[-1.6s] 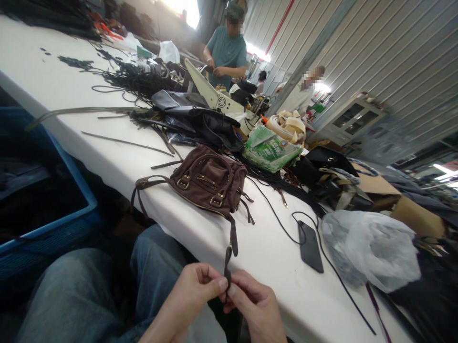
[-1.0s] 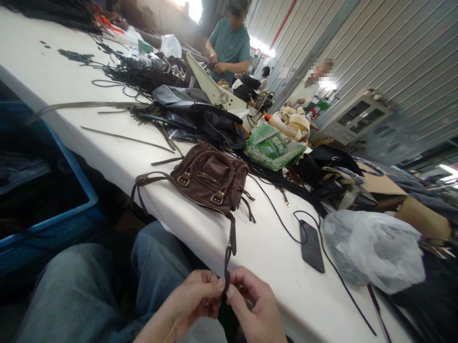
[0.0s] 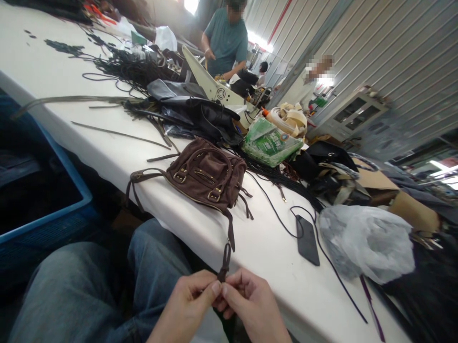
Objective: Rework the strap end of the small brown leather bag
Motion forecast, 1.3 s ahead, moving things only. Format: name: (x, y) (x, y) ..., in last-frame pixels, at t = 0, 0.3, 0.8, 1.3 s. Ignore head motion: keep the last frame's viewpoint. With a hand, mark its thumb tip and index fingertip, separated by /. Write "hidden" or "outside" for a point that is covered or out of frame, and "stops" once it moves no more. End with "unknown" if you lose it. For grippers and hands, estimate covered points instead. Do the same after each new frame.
left hand: (225, 282)/(223, 311) (227, 278)/(231, 284) (230, 279)/(230, 295) (222, 295)/(224, 311)
right hand: (220, 282)/(223, 292) (222, 284)/(219, 288) (226, 279)/(225, 259) (219, 269)/(216, 258)

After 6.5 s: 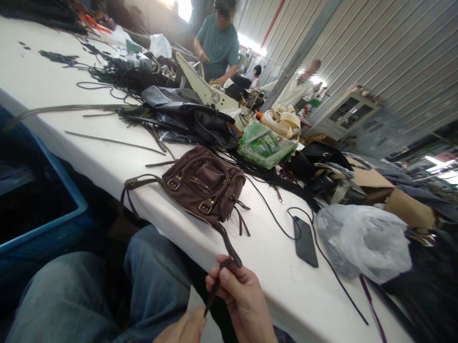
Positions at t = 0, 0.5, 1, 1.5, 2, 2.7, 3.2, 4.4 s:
thin brown leather strip: (215, 286) (217, 297) (221, 295) (222, 270) (227, 268) stops
right hand: (222, 268)/(216, 259) (224, 262)/(219, 261) (231, 260)/(221, 260) (232, 257)/(221, 259) (233, 264)/(221, 252) (231, 264)/(219, 256) (235, 258)/(226, 257) (234, 259)/(223, 256)

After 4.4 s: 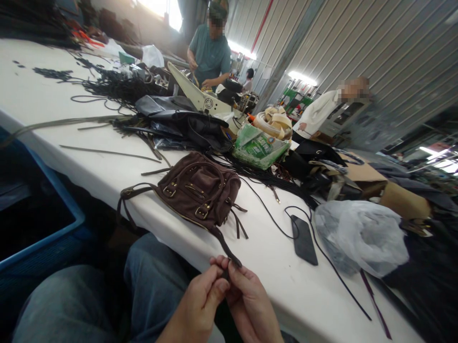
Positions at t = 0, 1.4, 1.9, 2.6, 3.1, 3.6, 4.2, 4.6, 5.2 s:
thin brown leather strip: (225, 275) (229, 276) (229, 276) (213, 281) (222, 270) (225, 278) (225, 277) (227, 272) (230, 269)
left hand: (227, 278)/(230, 292) (228, 283)/(226, 278) unknown
right hand: (230, 263)/(221, 261) (233, 260)/(219, 261) (238, 261)/(221, 261) (222, 272)/(216, 267) (228, 282)/(223, 282) (229, 279)/(224, 287) (233, 280)/(225, 284) (233, 281)/(225, 272) (236, 278)/(228, 269)

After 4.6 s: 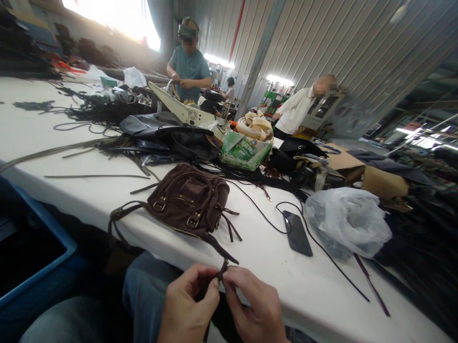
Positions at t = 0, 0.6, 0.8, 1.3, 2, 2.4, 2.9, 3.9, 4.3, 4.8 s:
thin brown leather strip: (220, 274) (223, 272) (228, 276) (226, 280) (221, 273) (224, 279) (226, 281) (222, 288) (225, 287) (228, 292)
left hand: (223, 279)/(222, 276) (224, 279)/(221, 275) (229, 277)/(228, 277) (225, 282)/(222, 279) (232, 279)/(229, 271) (226, 280)/(231, 282) (237, 292)/(240, 298) (237, 303)/(236, 321) (238, 313)/(239, 327) (241, 295)/(240, 316)
right hand: (226, 283)/(217, 275) (230, 280)/(221, 272) (234, 284)/(221, 276) (235, 283)/(223, 276) (237, 278)/(228, 270) (240, 297)/(234, 295) (234, 280)/(226, 300) (230, 283)/(220, 298) (226, 285)/(217, 292) (236, 319)/(227, 311)

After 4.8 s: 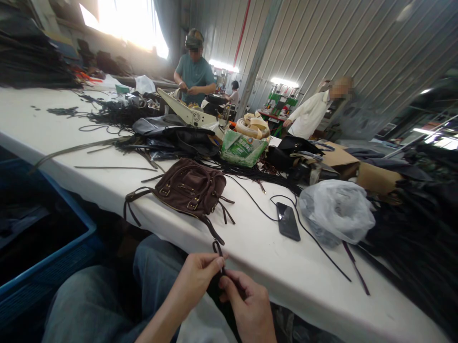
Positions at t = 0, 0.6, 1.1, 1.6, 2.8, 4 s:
small brown leather bag: (191, 187) (191, 187) (191, 187) (191, 187) (192, 190) (186, 176)
thin brown leather strip: (219, 257) (217, 261) (216, 265) (213, 263) (216, 238) (214, 226)
left hand: (228, 256)/(227, 274) (215, 257)/(217, 251) (217, 262)/(223, 260) (221, 262)/(225, 267) (218, 249)/(224, 254) (221, 231)/(221, 238)
right hand: (223, 275)/(219, 275) (221, 281)/(218, 286) (221, 288)/(219, 296) (216, 290)/(222, 303) (203, 218)/(213, 217) (211, 255)/(208, 259)

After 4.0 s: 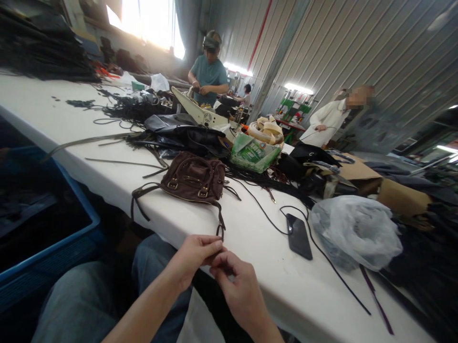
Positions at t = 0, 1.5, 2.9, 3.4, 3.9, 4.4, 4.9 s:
thin brown leather strip: (220, 235) (210, 234) (217, 233) (217, 235) (219, 235) (216, 235) (213, 232)
left hand: (230, 243)/(227, 249) (206, 250)/(215, 240) (209, 244)/(215, 238) (209, 237)/(213, 233) (216, 236)/(221, 235) (216, 235)/(214, 229) (208, 236)/(209, 224)
right hand: (215, 267)/(212, 271) (218, 235)/(210, 238) (215, 236)/(209, 244) (218, 236)/(214, 238) (217, 236)/(214, 236) (217, 238)/(211, 244) (214, 237)/(207, 238)

